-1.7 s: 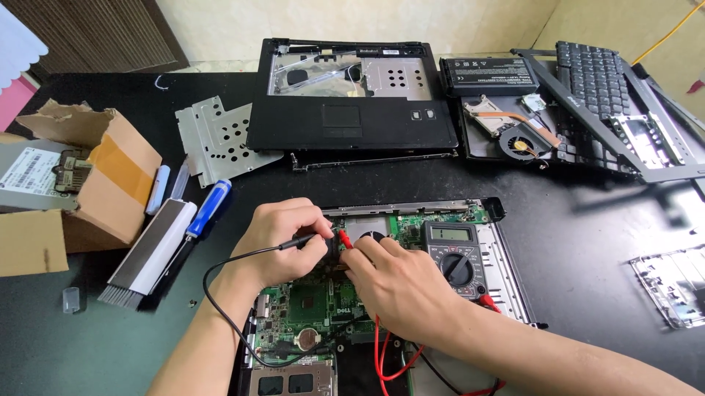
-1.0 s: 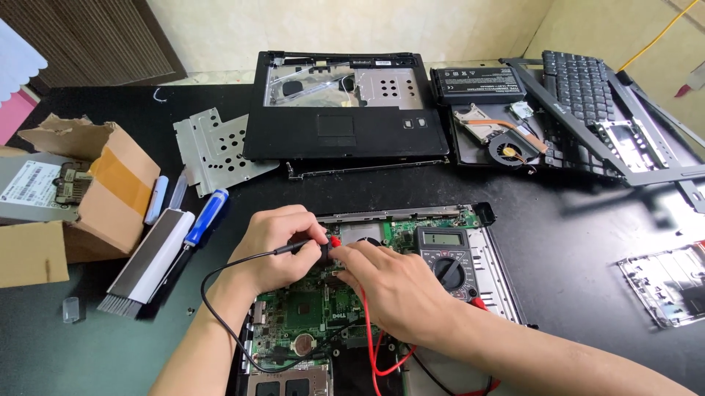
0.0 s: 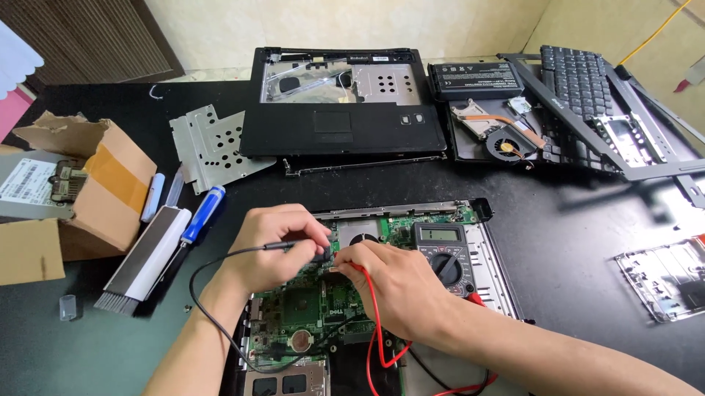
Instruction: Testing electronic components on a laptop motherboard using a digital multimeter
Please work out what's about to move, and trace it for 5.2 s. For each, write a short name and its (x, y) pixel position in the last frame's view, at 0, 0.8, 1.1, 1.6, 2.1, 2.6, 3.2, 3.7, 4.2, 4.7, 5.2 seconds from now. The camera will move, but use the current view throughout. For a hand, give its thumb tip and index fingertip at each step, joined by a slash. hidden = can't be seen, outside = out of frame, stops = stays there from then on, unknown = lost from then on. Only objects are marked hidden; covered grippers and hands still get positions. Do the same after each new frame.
black test probe: (286, 245) (300, 251) (296, 250) (287, 246) stops
left hand: (313, 245)/(324, 252) (321, 256)/(331, 249) (317, 251)/(319, 254) (302, 247)/(302, 253) (306, 246)/(305, 253) (310, 249)/(307, 253) (310, 252)/(305, 254) (304, 245)/(304, 251) (307, 246)/(305, 253) (307, 249)/(310, 250) (307, 249)/(312, 250)
right hand: (344, 267)/(344, 261) (345, 265)/(345, 263) (347, 265)/(346, 262) (350, 259)/(347, 258) (351, 259)/(347, 258) (349, 260)/(347, 259) (348, 261)/(347, 257) (347, 259)/(348, 258) (350, 255)/(350, 256) stops

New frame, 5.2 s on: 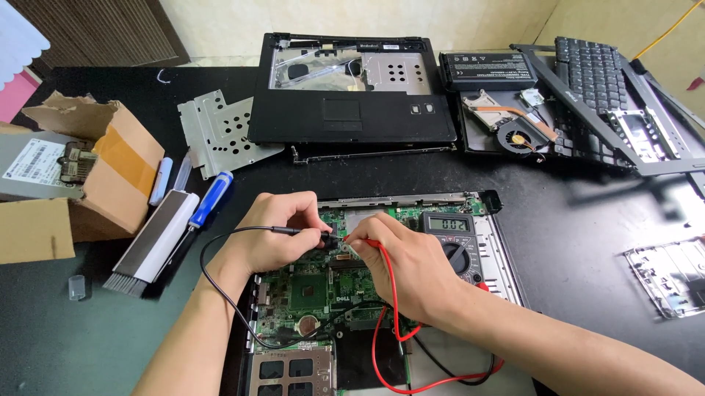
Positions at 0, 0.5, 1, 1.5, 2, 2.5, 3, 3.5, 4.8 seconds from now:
black test probe: (298, 232) (298, 232) (298, 230) (299, 234) (299, 234) (298, 236) (298, 237) (299, 236) (263, 223)
red test probe: (363, 241) (367, 242) (366, 243) (366, 243) (363, 250) (344, 265) (346, 264) (345, 262) (317, 277)
left hand: (316, 235)/(321, 236) (316, 236)/(321, 237) (318, 233)/(316, 239) (320, 238)/(318, 242) (318, 237)/(316, 242) (318, 240)/(315, 242) (318, 240)/(315, 244) (318, 241)/(315, 244) (281, 236)/(296, 228)
right hand: (357, 238)/(359, 247) (361, 238)/(360, 248) (359, 242)/(361, 246) (359, 243)/(362, 245) (358, 248)/(360, 249) (338, 291)/(353, 284) (340, 289)/(354, 283) (342, 287)/(350, 279) (333, 303)/(319, 282)

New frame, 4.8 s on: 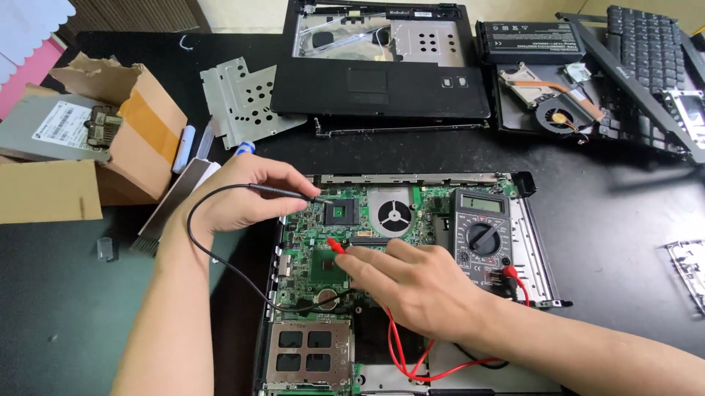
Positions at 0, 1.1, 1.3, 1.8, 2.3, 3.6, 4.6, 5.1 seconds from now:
black test probe: (286, 194) (274, 204) (275, 205) (275, 203) (275, 200) (272, 188) stops
red test probe: (340, 251) (329, 238) (329, 237) (330, 238) (329, 238) (331, 227) (327, 227) (481, 161)
left hand: (303, 207)/(319, 200) (290, 222)/(305, 218) (291, 223)/(305, 218) (291, 220)/(305, 215) (289, 217)/(301, 214) (287, 201)/(300, 203) stops
right hand: (355, 278)/(342, 255) (360, 263)/(334, 235) (366, 262)/(335, 236) (363, 264)/(336, 236) (356, 265)/(336, 236) (354, 261)/(336, 225) (359, 264)/(335, 226) (483, 240)/(483, 221)

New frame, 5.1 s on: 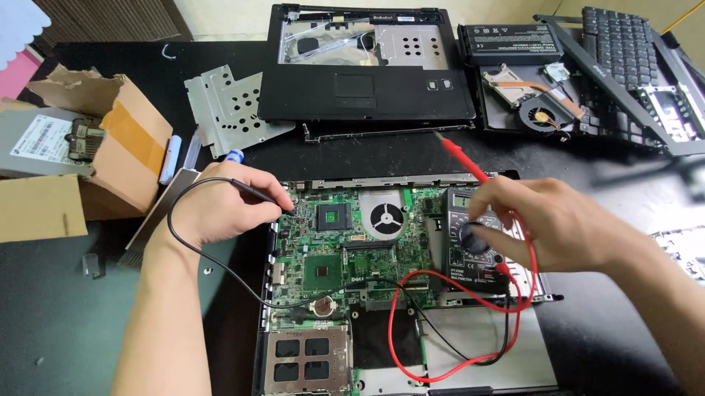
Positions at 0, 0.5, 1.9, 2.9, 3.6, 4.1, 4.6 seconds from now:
black test probe: (259, 195) (258, 193) (259, 194) (310, 175) (305, 168) (317, 174) (320, 176)
red test probe: (467, 163) (458, 180) (448, 194) (379, 156) (389, 157) (385, 169) (388, 169)
left hand: (278, 208)/(289, 212) (278, 207)/(289, 213) (277, 209)/(288, 212) (329, 185)/(336, 178) (331, 168)/(332, 172) (334, 178)/(335, 181) (338, 181)/(337, 184)
right hand: (473, 241)/(471, 221) (481, 240)/(477, 229) (479, 234)/(478, 239) (383, 144)/(374, 152) (395, 153)/(383, 153) (387, 166)/(376, 168) (387, 168)/(376, 171)

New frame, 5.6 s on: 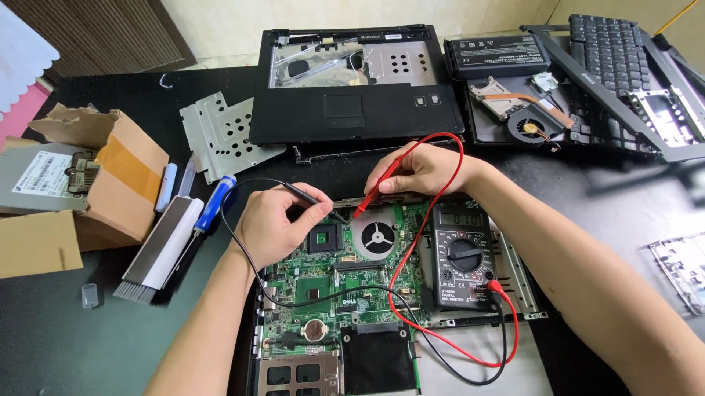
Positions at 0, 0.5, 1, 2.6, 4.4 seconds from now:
black digital multimeter: (464, 257) (464, 257) (464, 257) (464, 257) (408, 232)
red test probe: (377, 187) (376, 186) (377, 188) (515, 176) hidden
left hand: (328, 203)/(328, 205) (328, 204)/(328, 204) (328, 203)/(328, 204) (329, 205)/(329, 205) (408, 275)/(434, 297)
right hand: (375, 188)/(365, 189) (375, 189)/(365, 190) (374, 188)/(365, 189) (521, 166)/(538, 163) unknown

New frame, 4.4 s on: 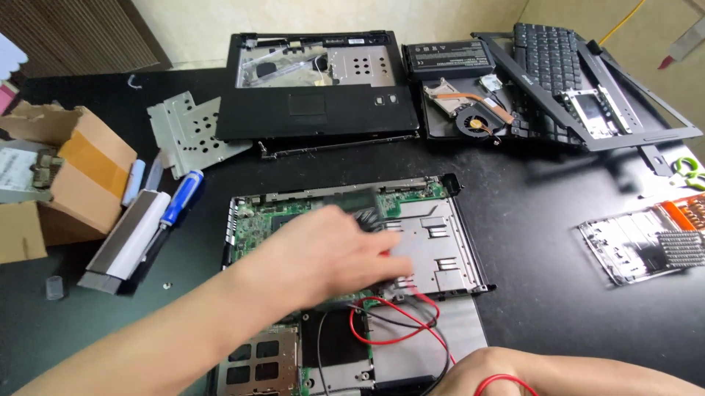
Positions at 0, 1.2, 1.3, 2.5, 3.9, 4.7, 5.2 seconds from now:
black digital multimeter: (363, 220) (335, 279) stops
left hand: (360, 256)/(384, 276) (333, 200)/(338, 197) (339, 208)/(345, 207) (342, 210)/(348, 210) stops

